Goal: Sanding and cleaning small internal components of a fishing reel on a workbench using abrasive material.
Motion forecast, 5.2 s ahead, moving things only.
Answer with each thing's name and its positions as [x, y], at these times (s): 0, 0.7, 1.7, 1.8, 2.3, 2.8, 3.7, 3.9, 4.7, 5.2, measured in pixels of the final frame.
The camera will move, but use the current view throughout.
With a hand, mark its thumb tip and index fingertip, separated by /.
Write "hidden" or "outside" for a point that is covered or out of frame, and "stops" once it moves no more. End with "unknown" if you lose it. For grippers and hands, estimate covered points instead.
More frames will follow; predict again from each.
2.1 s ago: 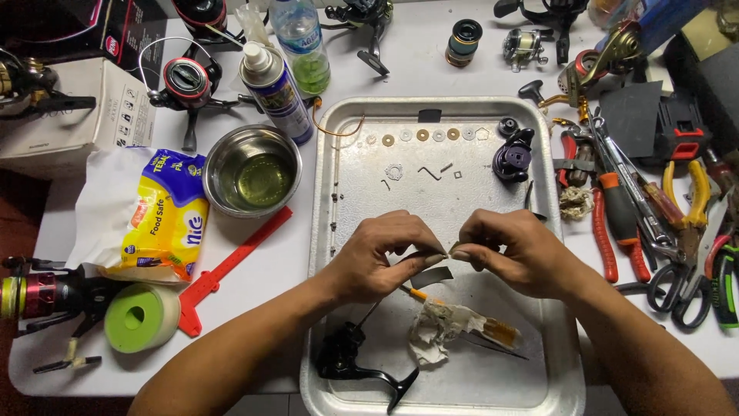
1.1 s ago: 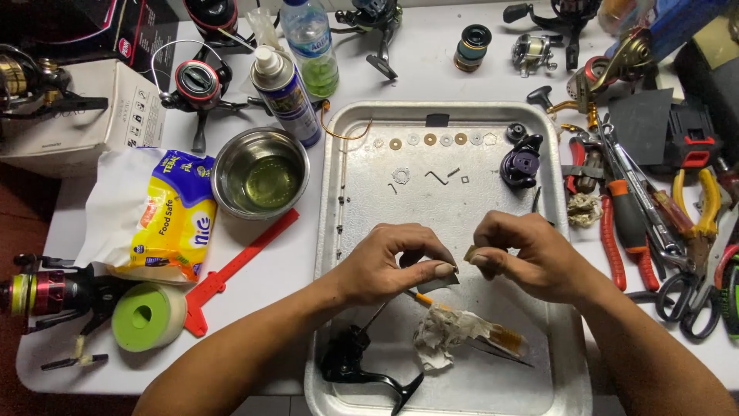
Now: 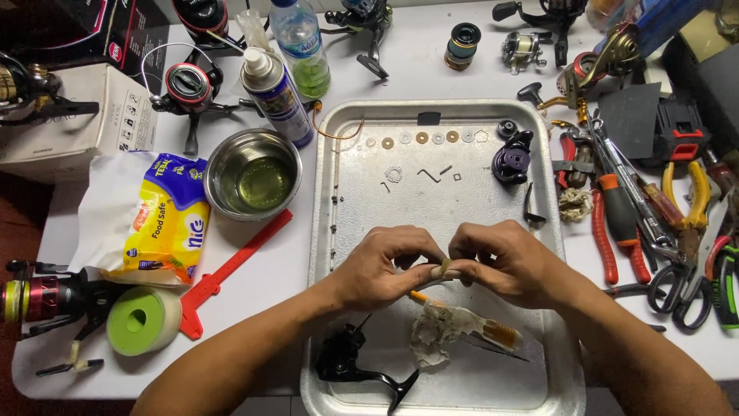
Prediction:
small folded sandpaper piece: [445, 266] [438, 257] [443, 264] [445, 263] [445, 269] [448, 284] [450, 296] stops
left hand: [443, 267]/[449, 268] [441, 263]/[443, 266] [444, 262]/[449, 264] [441, 263]/[449, 267] [442, 268]/[450, 269] [444, 271]/[452, 275] [446, 287]/[455, 290] [449, 288]/[456, 294] [448, 292]/[449, 297] [447, 291]/[451, 298]
right hand: [447, 264]/[457, 271] [441, 258]/[450, 258] [441, 262]/[450, 260] [445, 265]/[454, 261] [440, 270]/[447, 267] [448, 288]/[464, 279] [448, 304]/[472, 287] [447, 302]/[473, 287] [446, 306]/[470, 289] [446, 309]/[469, 290]

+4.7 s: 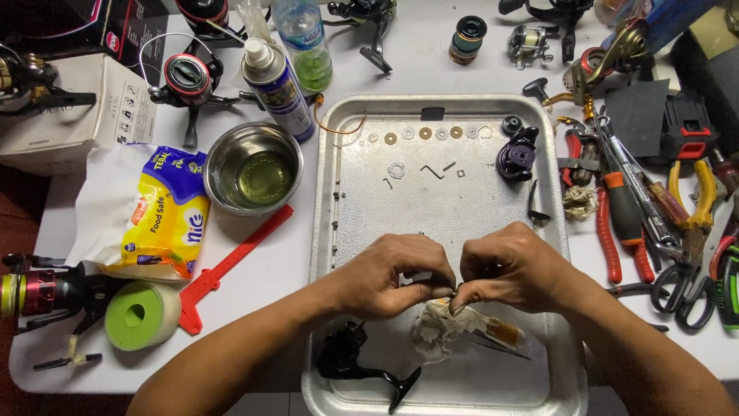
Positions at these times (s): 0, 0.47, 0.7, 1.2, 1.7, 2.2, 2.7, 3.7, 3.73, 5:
small folded sandpaper piece: [454, 296] [455, 298] [455, 296] [453, 296] [455, 296] [457, 294] [457, 296] [457, 294] [457, 288] [452, 272]
left hand: [452, 289]/[453, 294] [451, 289]/[455, 296] [453, 289]/[455, 295] [448, 288]/[452, 293] [453, 288]/[456, 293] [451, 289]/[454, 294] [452, 292]/[453, 297] [456, 287]/[452, 294] [456, 289]/[452, 295] [450, 267]/[451, 275]
right hand: [450, 304]/[474, 287] [449, 306]/[473, 288] [452, 305]/[476, 286] [448, 309]/[473, 290] [448, 306]/[477, 287] [455, 301]/[477, 284] [449, 309]/[463, 285] [451, 306]/[458, 279] [452, 307]/[459, 279] [451, 275]/[453, 270]

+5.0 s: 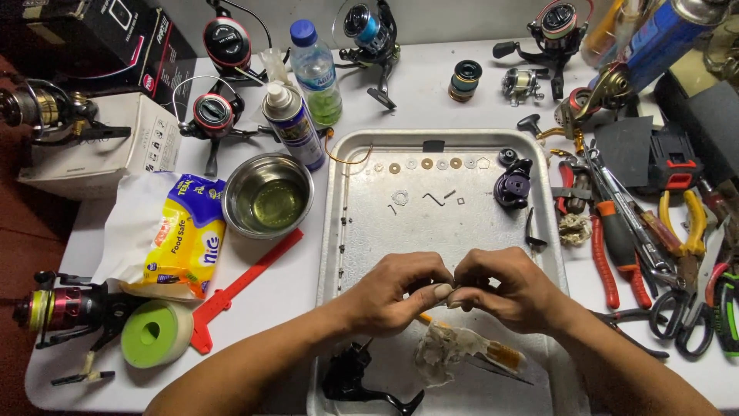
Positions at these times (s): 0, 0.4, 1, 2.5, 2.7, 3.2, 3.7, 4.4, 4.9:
small folded sandpaper piece: [451, 294] [452, 289] [453, 297] [454, 298] [453, 298] [463, 273] [449, 289] [455, 286] [459, 281]
left hand: [448, 288]/[450, 296] [447, 283]/[447, 290] [446, 289]/[447, 301] [443, 301]/[450, 300] [438, 301]/[448, 300] [449, 295]/[454, 298] [445, 289]/[451, 289] stops
right hand: [450, 296]/[452, 291] [451, 286]/[452, 287] [451, 299]/[458, 294] [455, 303]/[462, 294] [455, 307]/[462, 295] [464, 274]/[470, 271] [448, 290]/[452, 287] [458, 287]/[462, 287] [465, 284]/[470, 282]

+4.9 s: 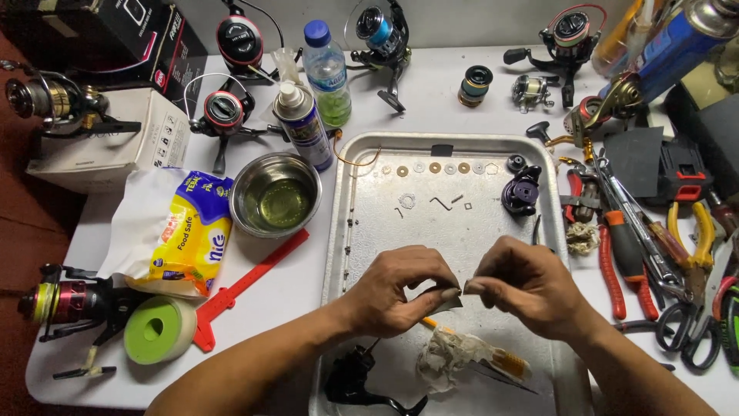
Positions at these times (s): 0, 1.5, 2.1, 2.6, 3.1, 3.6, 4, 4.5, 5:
small folded sandpaper piece: [468, 285] [457, 300] [476, 276] [454, 292] [455, 282] [475, 265] [454, 281] [456, 287] [465, 274]
small brass reel part: [460, 292] [452, 300] [460, 296] [458, 289] [456, 283] [454, 277] [454, 280] [455, 284] [455, 288]
left hand: [448, 295]/[457, 294] [452, 301]/[456, 305] [453, 291]/[458, 297] [455, 290]/[460, 296] [452, 283]/[454, 287] [451, 277]/[452, 282] [453, 284]/[455, 285] stops
right hand: [474, 289]/[479, 287] [460, 308]/[468, 295] [480, 281]/[489, 275] [458, 299]/[474, 294] [460, 292]/[466, 280] [483, 273]/[484, 263] [457, 286]/[461, 282] [460, 290]/[468, 285] [467, 275]/[471, 273]

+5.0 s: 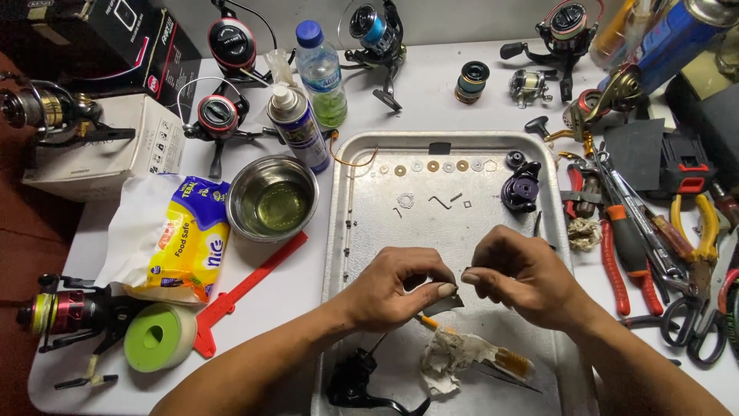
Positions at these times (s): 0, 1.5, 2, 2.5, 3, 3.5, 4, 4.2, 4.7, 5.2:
small folded sandpaper piece: [465, 274] [471, 264] [455, 287] [464, 276] [467, 260] [464, 281] [449, 286] [445, 267] [465, 213] [468, 222]
small brass reel part: [455, 289] [458, 291] [458, 284] [457, 277] [457, 284] [458, 281] hidden hidden hidden [461, 231]
left hand: [452, 286]/[457, 289] [452, 294]/[457, 295] [452, 289]/[462, 287] [450, 278]/[457, 281] [454, 284]/[458, 289] [454, 279]/[459, 284] [453, 289]/[458, 292] [440, 278]/[449, 282] [463, 230]/[471, 238] [457, 232]/[467, 238]
right hand: [467, 275]/[471, 273] [472, 267]/[487, 266] [459, 285]/[463, 283] [462, 278]/[469, 276] [467, 264]/[476, 264] [458, 284]/[470, 282] [449, 289]/[454, 282] [447, 278]/[447, 268] [470, 221]/[465, 213] [471, 229]/[476, 228]

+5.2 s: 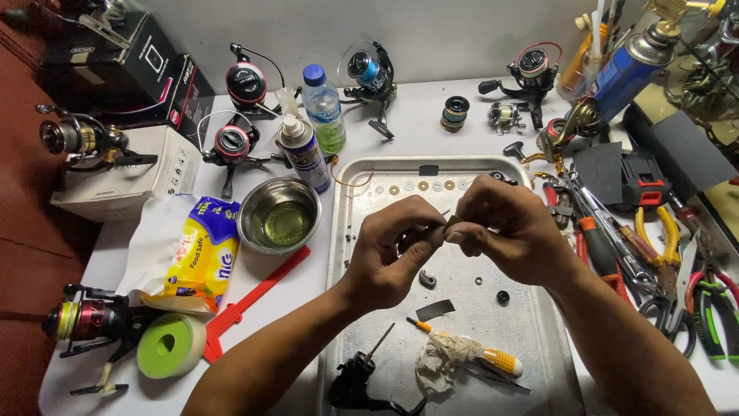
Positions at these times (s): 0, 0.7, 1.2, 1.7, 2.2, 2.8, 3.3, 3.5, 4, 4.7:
small folded sandpaper piece: [450, 224] [469, 216] [444, 227] [442, 231] [461, 231] [448, 237] [462, 234] [463, 237] [463, 232] [469, 215]
small brass reel part: [443, 230] [444, 232] [443, 236] [443, 240] [443, 245] [448, 245] [452, 246] [454, 248] [454, 244] [460, 251]
left hand: [440, 231]/[448, 235] [435, 224]/[447, 228] [444, 233]/[453, 241] [445, 244]/[451, 249] [433, 237]/[443, 249] [437, 238]/[451, 248] [442, 239]/[454, 246] [445, 244]/[457, 248] [446, 242]/[456, 247] [451, 242]/[460, 250]
right hand: [452, 230]/[457, 229] [476, 215]/[470, 221] [444, 234]/[454, 246] [443, 239]/[457, 258] [461, 234]/[468, 249] [445, 241]/[456, 254] [467, 228]/[464, 251] [462, 229]/[462, 250] [455, 233]/[463, 253] [473, 213]/[466, 233]

